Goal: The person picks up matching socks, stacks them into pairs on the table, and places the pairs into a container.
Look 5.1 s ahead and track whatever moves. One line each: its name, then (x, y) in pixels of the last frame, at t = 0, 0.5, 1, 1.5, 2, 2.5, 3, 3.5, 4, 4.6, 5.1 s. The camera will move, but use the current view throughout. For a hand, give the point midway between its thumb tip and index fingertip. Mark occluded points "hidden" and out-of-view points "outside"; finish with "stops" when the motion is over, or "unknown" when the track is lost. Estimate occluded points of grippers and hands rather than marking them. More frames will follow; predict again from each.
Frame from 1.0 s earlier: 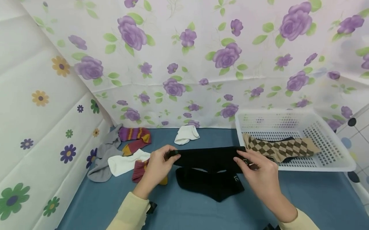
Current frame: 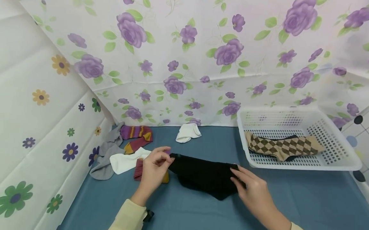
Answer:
black sock: (204, 172) (212, 177) (212, 179) (212, 181) (212, 181) stops
left hand: (171, 159) (183, 164) (185, 168) (185, 170) (192, 170) (191, 174) (190, 173) (185, 165) (184, 168) (183, 169) (182, 174)
right hand: (228, 172) (234, 170) (234, 172) (232, 176) (221, 177) (218, 181) (223, 177) (232, 167) (231, 171) (230, 175) (227, 174)

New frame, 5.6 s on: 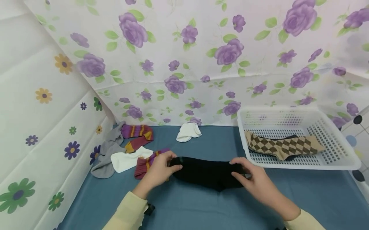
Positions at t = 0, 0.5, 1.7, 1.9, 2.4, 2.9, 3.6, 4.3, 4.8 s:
black sock: (208, 172) (215, 163) (267, 131) (273, 131) (283, 138) (281, 141) (283, 141) (282, 142) (273, 143)
left hand: (178, 163) (182, 156) (232, 129) (244, 130) (257, 134) (257, 143) (263, 141) (261, 147) (250, 126)
right hand: (228, 168) (239, 160) (284, 121) (290, 122) (293, 130) (291, 134) (290, 136) (292, 142) (276, 129)

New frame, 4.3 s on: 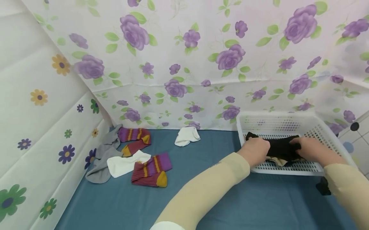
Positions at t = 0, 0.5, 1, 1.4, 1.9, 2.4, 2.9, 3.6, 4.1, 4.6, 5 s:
black sock: (281, 147) (273, 148) (283, 146) stops
white sock: (187, 135) (187, 135) (187, 135) (187, 135) (187, 135) (195, 134) (197, 145) (213, 168) (214, 182) (215, 179) (212, 181)
left hand: (260, 152) (250, 131) (215, 131) (199, 158) (191, 154) (189, 135) (186, 149) (201, 165) (212, 174) (199, 172) (193, 176)
right hand: (290, 147) (275, 134) (240, 143) (216, 169) stops

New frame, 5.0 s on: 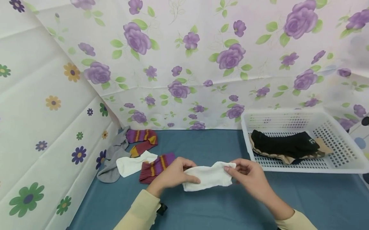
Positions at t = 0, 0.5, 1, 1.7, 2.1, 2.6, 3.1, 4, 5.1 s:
white sock: (209, 176) (208, 167) (207, 168) (207, 166) (210, 173) (210, 176) (206, 175) (208, 174) (213, 180)
left hand: (198, 175) (189, 169) (190, 168) (192, 168) (196, 175) (194, 175) (195, 172) (193, 176) (156, 146)
right hand: (223, 166) (224, 165) (222, 168) (223, 169) (223, 173) (227, 176) (221, 176) (227, 179) (223, 178)

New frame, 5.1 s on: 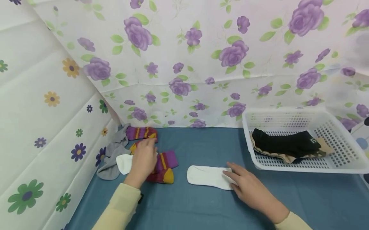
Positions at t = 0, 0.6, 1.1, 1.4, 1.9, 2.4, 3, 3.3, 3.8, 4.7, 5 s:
white sock: (126, 163) (141, 158) (142, 154) (152, 144) (202, 160) (215, 170) (223, 168) (222, 165) (219, 165) (211, 167) (212, 168)
left hand: (156, 144) (137, 153) (133, 153) (142, 143) (187, 151) (206, 161) (214, 165) (222, 162) (213, 167) (192, 161) (191, 161)
right hand: (223, 177) (224, 176) (225, 174) (225, 169) (220, 164) (215, 168) (220, 159) (216, 159) (219, 159) (228, 161) (227, 163)

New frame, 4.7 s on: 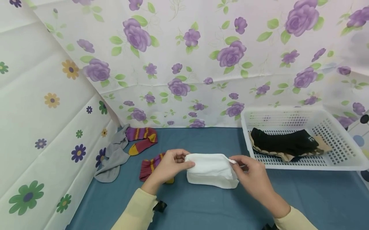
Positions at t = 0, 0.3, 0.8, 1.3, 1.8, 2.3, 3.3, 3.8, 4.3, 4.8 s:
white sock: (210, 164) (211, 165) (210, 167) (212, 169) (212, 173) (211, 175) (210, 175) (210, 175) (209, 177) (208, 173)
left hand: (192, 160) (190, 160) (187, 160) (192, 163) (193, 169) (193, 167) (193, 167) (189, 163) (191, 166) (188, 167)
right hand: (227, 160) (227, 162) (224, 164) (224, 167) (224, 170) (222, 169) (223, 170) (226, 171) (221, 170) (221, 171)

